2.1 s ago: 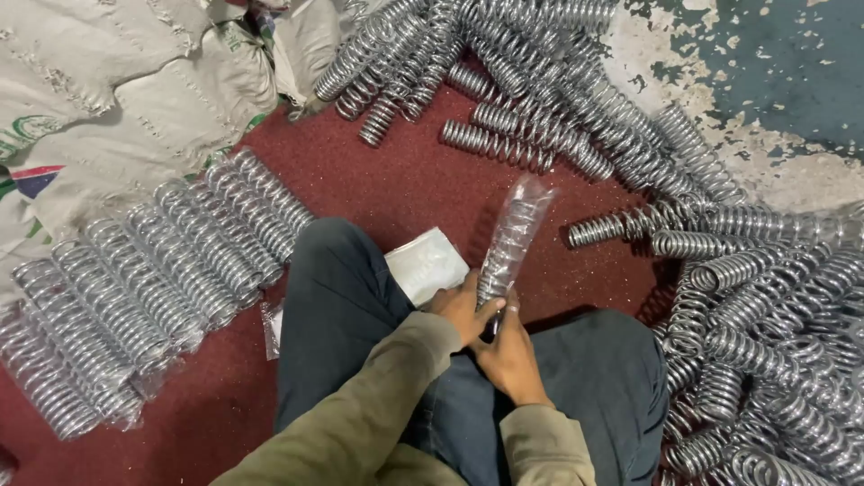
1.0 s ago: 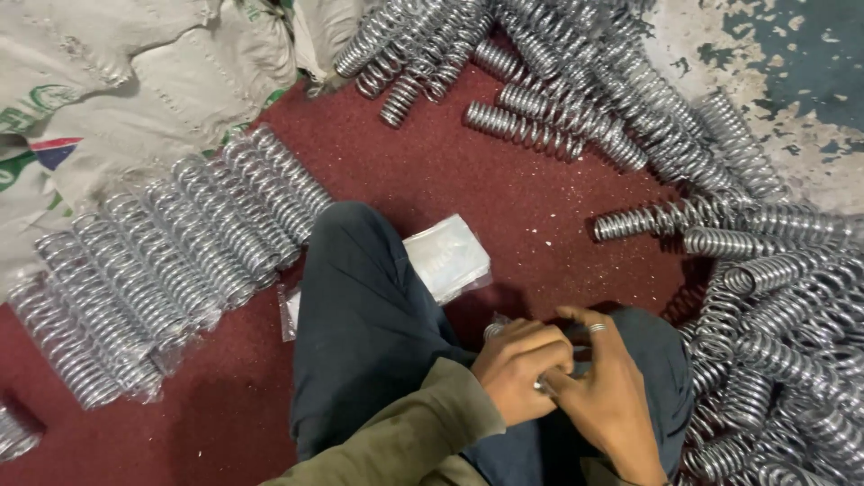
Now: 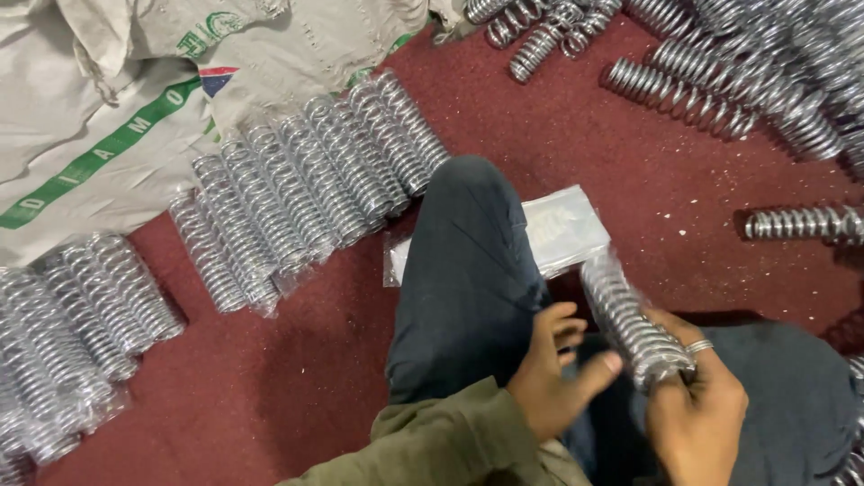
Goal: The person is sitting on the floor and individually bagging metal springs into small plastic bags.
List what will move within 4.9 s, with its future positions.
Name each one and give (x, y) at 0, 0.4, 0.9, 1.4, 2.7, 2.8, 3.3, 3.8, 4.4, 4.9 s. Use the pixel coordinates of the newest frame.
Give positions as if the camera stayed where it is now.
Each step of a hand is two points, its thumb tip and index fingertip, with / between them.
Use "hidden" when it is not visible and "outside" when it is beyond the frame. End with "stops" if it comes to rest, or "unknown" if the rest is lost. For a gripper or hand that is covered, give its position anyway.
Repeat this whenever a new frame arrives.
metal spring in clear bag: (632, 317) (303, 176) (192, 221) (212, 246) stops
chrome coil spring: (810, 223) (810, 223) (810, 223) (846, 232) (650, 281) (658, 275) (689, 268) stops
clear plastic bag: hidden hidden hidden hidden hidden hidden (646, 319) (634, 399) (655, 416) (641, 427)
left hand: (613, 359)/(573, 309) (335, 224)/(303, 198) (218, 235)/(178, 249) (534, 208)/(526, 188) (532, 204)/(535, 197) (533, 204)/(539, 192) (615, 313)/(617, 253) (634, 383)/(644, 372) (661, 398)/(694, 370) (630, 404)/(675, 366)
right hand: (668, 369)/(648, 313) (536, 375)/(506, 324) (723, 332)/(734, 303) (780, 236)/(791, 254) (610, 293)/(636, 257) (611, 280)/(640, 260) (713, 310)/(698, 314) (721, 363)/(713, 361) (726, 361)/(723, 351) (703, 361)/(683, 370)

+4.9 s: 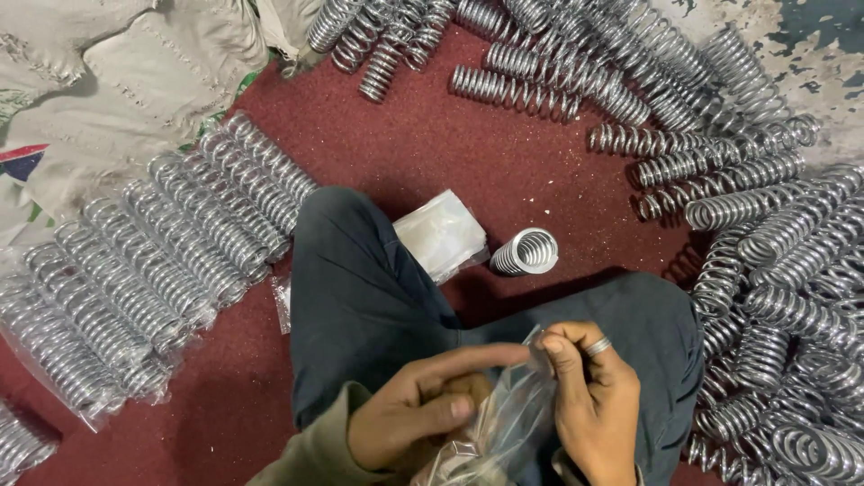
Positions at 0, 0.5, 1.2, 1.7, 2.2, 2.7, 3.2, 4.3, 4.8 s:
chrome coil spring: (524, 252) (524, 252) (524, 252) (524, 252) (525, 251) (523, 253) (525, 257) (505, 344) (489, 322)
clear plastic bag: (505, 416) (481, 418) (499, 411) (539, 325) (489, 261) (519, 253) (535, 247) (505, 343) (489, 322)
left hand: (470, 404)/(521, 351) (515, 356)/(529, 356) (490, 341)/(515, 361) (518, 235)/(517, 244) (496, 244)/(502, 256) (494, 252)/(488, 250) (512, 287)/(509, 246) (558, 352)/(564, 357) (445, 340)/(448, 321)
right hand: (553, 335)/(541, 347) (547, 359)/(543, 358) (541, 330)/(542, 348) (568, 228)/(565, 235) (531, 243)/(547, 238) (521, 247)/(531, 254) (536, 283)/(537, 252) (558, 353)/(575, 308) (527, 369)/(500, 320)

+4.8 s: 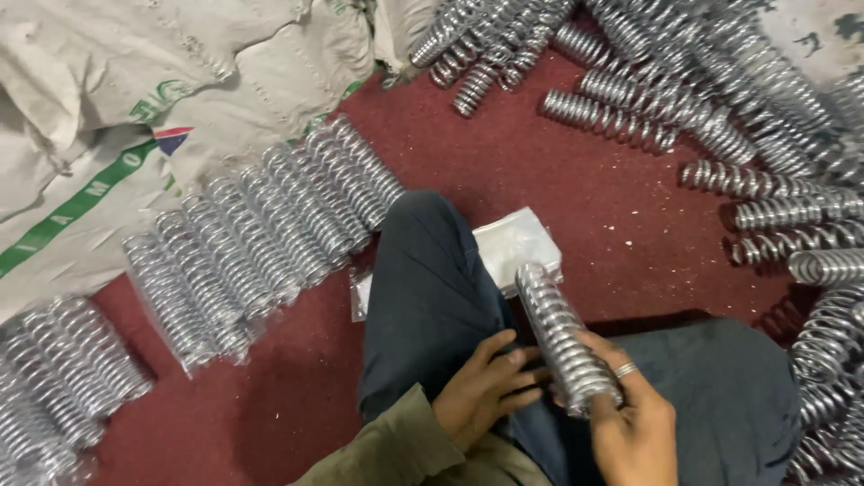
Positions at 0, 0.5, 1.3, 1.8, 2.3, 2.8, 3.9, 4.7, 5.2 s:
chrome coil spring: (564, 337) (237, 201) (255, 231) stops
clear plastic bag: (564, 337) (237, 202) (255, 231) stops
chrome coil spring: (829, 266) (829, 266) outside (689, 263) (611, 308) (626, 309) (626, 309) (626, 309) (615, 310)
clear plastic bag: hidden hidden hidden (510, 236) (511, 234) (594, 338) (555, 430) (589, 400) (592, 332)
left hand: (516, 348)/(514, 332) (294, 237)/(219, 211) (498, 229)/(487, 216) (498, 219)/(493, 211) (499, 206)/(492, 199) (606, 290)/(613, 269) (607, 394)/(606, 384) (612, 302)/(607, 315) (572, 278)/(568, 291)
right hand: (598, 391)/(574, 337) (546, 411)/(561, 339) (720, 264)/(759, 242) (666, 256)/(729, 254) (592, 294)/(647, 283) (684, 290)/(679, 293) (623, 379)/(627, 393) (660, 323)/(658, 333) (619, 305)/(612, 307)

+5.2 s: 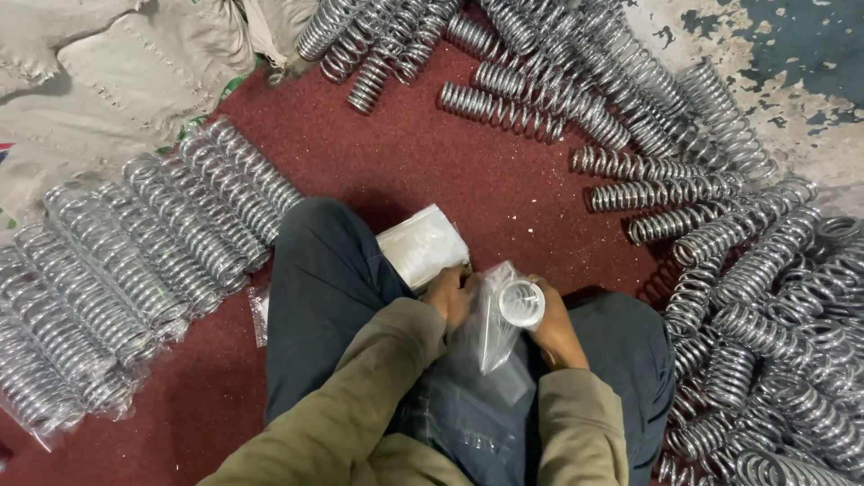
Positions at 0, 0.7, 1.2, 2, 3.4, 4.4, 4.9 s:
chrome coil spring: (513, 301) (507, 320) (479, 258) (500, 359) (152, 240) stops
clear plastic bag: (497, 324) (513, 334) (482, 260) (502, 357) (152, 240) stops
chrome coil spring: (661, 192) (661, 192) (661, 192) (661, 192) (661, 192) (526, 278) (496, 285)
clear plastic bag: (473, 418) (473, 418) (473, 418) (473, 418) (473, 418) (399, 362) (426, 389)
left hand: (477, 271)/(476, 283) (479, 320)/(503, 288) (490, 302)/(466, 257) (549, 415)/(562, 349) (420, 361)/(412, 339) (372, 333)/(358, 304) (370, 327)/(374, 293)
right hand: (521, 293)/(516, 295) (499, 315)/(514, 299) (462, 329)/(496, 278) (536, 374)/(545, 326) (616, 219)/(633, 216) (480, 286)/(508, 253) (465, 318)/(549, 252)

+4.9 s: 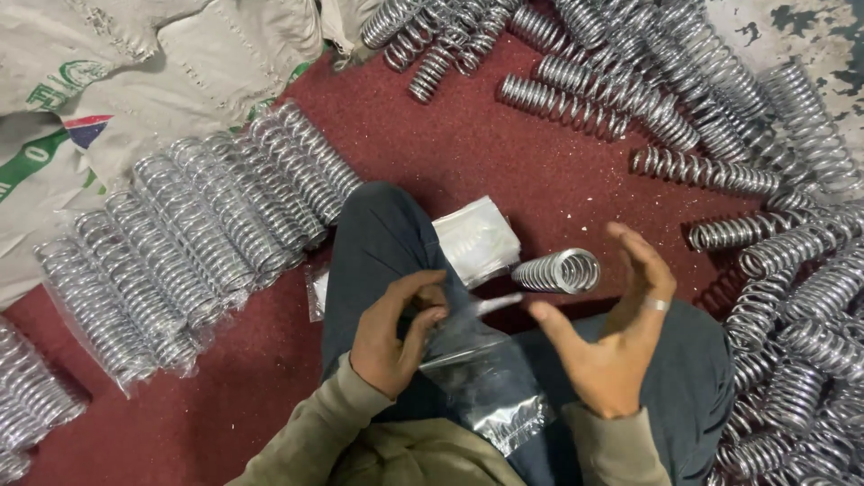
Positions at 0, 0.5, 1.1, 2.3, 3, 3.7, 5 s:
chrome coil spring: (556, 271) (556, 271) (556, 271) (549, 274) (546, 282) (537, 323) (116, 209)
clear plastic bag: (483, 371) (518, 428) (532, 413) (546, 267) (546, 280) (540, 326) (115, 209)
left hand: (435, 307)/(439, 274) (520, 374)/(531, 343) (536, 351)/(545, 353) (507, 262)/(507, 265) (541, 292)/(524, 255) (555, 313)/(572, 296) (191, 258)/(87, 233)
right hand: (535, 303)/(630, 241) (559, 346)/(559, 339) (581, 344)/(581, 362) (549, 281)/(548, 277) (537, 301)/(550, 265) (554, 325)/(555, 318) (471, 399)/(473, 357)

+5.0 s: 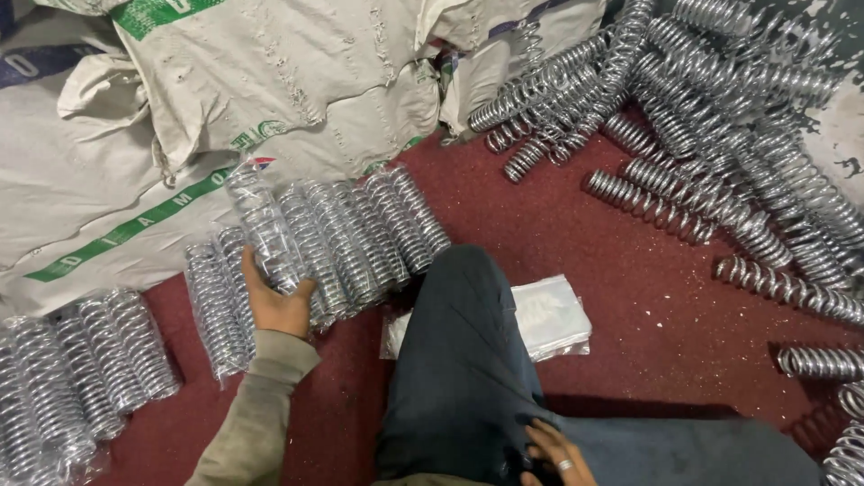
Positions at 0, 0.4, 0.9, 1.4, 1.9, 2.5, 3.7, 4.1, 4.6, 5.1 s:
chrome coil spring: (267, 229) (319, 254) stops
clear plastic bag: (267, 229) (319, 254) stops
chrome coil spring: (786, 289) (786, 289) (799, 286) (755, 302) (655, 369) (640, 370) (647, 367) stops
clear plastic bag: hidden hidden hidden hidden (535, 312) (534, 309) (620, 475) (601, 464) (605, 469) (594, 475)
left hand: (312, 279)/(246, 244) (361, 273)/(325, 237) (529, 271)/(513, 275) (521, 284)/(507, 276) (523, 304)/(516, 275) (530, 292)/(525, 289) (659, 447)/(651, 439) (642, 443)/(643, 426) (621, 430)/(626, 440) (620, 434)/(619, 441)
right hand: (521, 473)/(528, 429) (570, 443)/(575, 403) (731, 269)/(775, 278) (665, 301)/(721, 311) (659, 346)/(662, 363) (673, 349)/(636, 376) (696, 456)/(678, 452) (662, 439)/(655, 442) (675, 432)/(668, 430) (660, 434)/(652, 437)

